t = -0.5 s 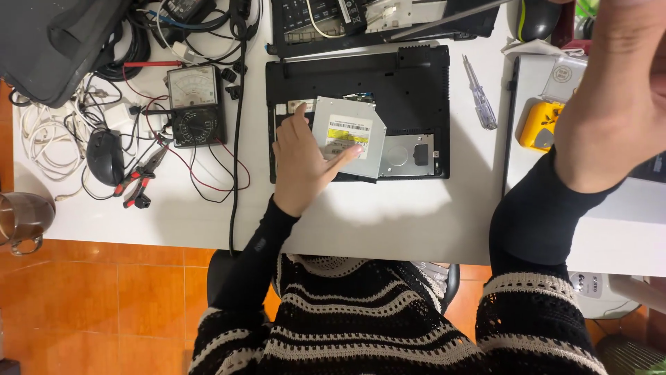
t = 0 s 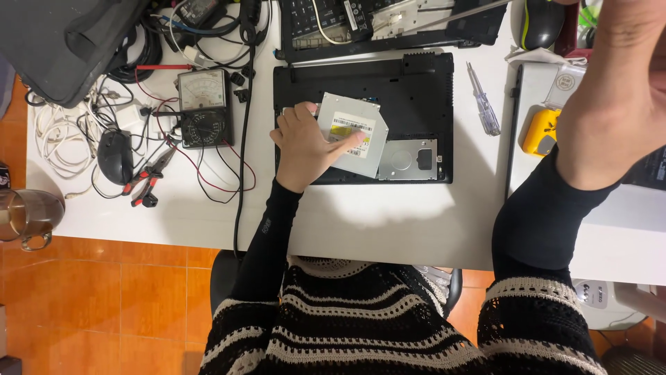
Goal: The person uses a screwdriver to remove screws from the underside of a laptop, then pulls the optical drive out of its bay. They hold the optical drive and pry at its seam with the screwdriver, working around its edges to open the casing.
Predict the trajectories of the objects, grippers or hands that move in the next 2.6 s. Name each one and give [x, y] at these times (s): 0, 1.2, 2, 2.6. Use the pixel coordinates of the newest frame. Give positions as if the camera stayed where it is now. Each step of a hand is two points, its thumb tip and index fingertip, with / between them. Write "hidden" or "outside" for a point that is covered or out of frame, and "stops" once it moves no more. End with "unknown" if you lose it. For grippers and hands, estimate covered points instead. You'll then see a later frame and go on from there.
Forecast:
silver optical drive with label: [351, 134] [358, 131] [345, 116] [355, 118]
long screwdriver with yellow handle: [502, 3] [532, 33] [515, 122] [502, 124]
left hand: [364, 147]/[315, 111] [350, 105]/[358, 101] [329, 87]/[336, 92] [335, 97]/[343, 82]
right hand: [626, 23]/outside [609, 58]/[603, 23] [599, 166]/[579, 122] [591, 167]/[574, 129]

